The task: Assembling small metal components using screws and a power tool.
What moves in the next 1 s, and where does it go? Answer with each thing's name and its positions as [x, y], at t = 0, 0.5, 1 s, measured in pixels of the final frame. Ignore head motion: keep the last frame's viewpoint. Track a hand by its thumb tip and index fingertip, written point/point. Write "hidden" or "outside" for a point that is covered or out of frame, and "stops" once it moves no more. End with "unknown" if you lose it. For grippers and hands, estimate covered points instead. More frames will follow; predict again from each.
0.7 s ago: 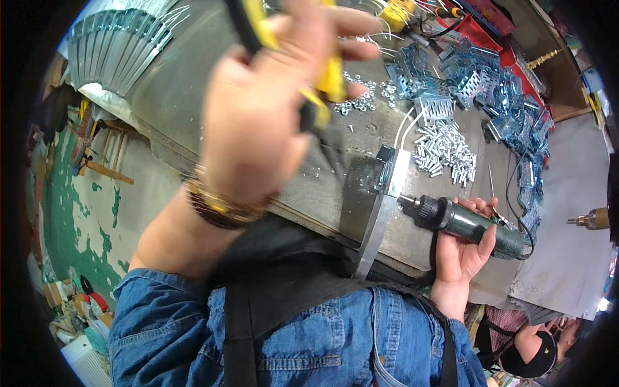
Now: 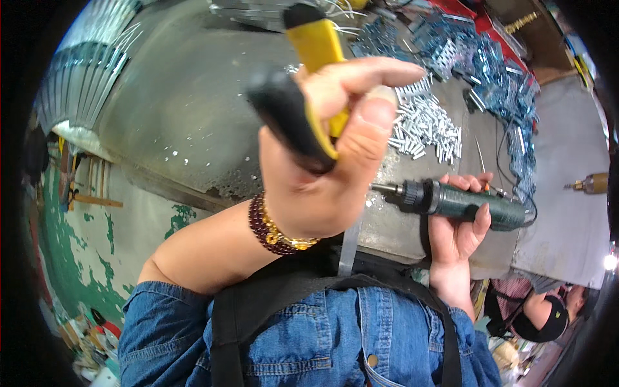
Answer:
yellow and black pliers: [319, 121] [303, 124] [195, 74]
dark green electric screwdriver: [459, 203] [468, 214] [535, 189]
metal heating plate with blue bracket and white wires: [352, 232] [349, 207] [300, 197]
left hand: [383, 97]/[387, 63] [343, 89]/[369, 79] [219, 86]/[208, 62]
right hand: [490, 212]/[490, 180] [482, 236]/[497, 190] [540, 179]/[548, 181]

